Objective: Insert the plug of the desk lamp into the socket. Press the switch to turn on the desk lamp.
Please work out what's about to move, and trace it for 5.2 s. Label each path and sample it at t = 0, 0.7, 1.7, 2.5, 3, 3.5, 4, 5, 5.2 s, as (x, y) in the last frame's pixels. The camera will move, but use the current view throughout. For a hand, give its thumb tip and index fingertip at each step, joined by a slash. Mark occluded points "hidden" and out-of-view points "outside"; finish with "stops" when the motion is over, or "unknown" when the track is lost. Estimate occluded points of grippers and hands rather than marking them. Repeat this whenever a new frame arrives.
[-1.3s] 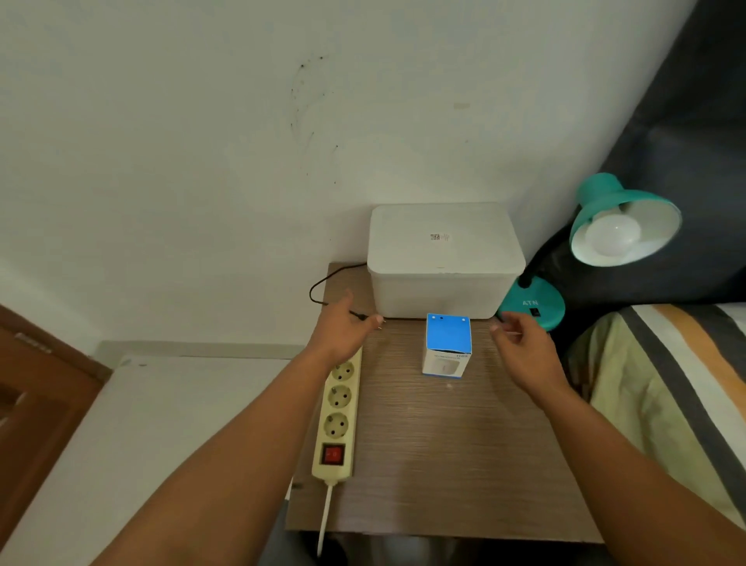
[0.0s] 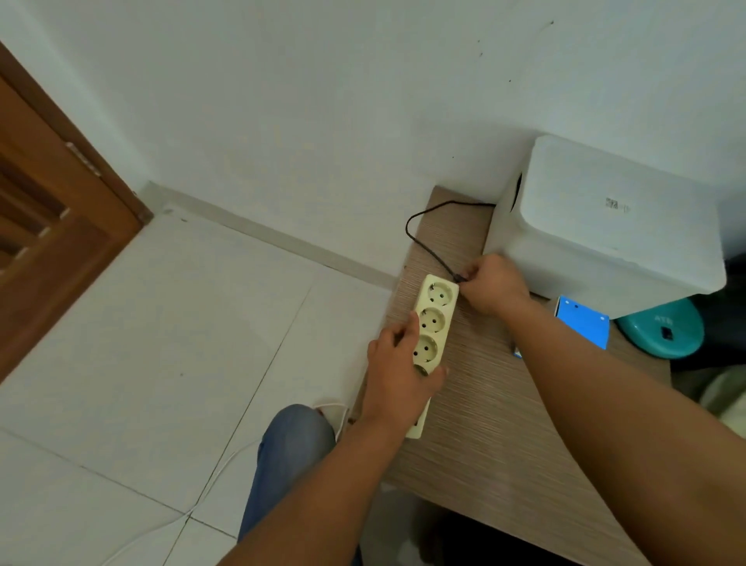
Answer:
black lamp plug: (463, 279) (450, 279) (440, 296) stops
left hand: (445, 363)/(409, 309) (448, 366)/(410, 310) (448, 366)/(410, 310) (489, 345)/(467, 317) (667, 427)/(661, 383) (642, 374)/(645, 328) (638, 367)/(636, 325) (642, 364)/(635, 325) (635, 367)/(629, 325)
right hand: (460, 284)/(464, 282) (444, 287)/(447, 274) (447, 297)/(439, 287) (549, 344)/(529, 328) (713, 435)/(703, 409) (674, 384)/(686, 348) (656, 373)/(675, 334) (658, 359)/(678, 332) (659, 361)/(677, 333)

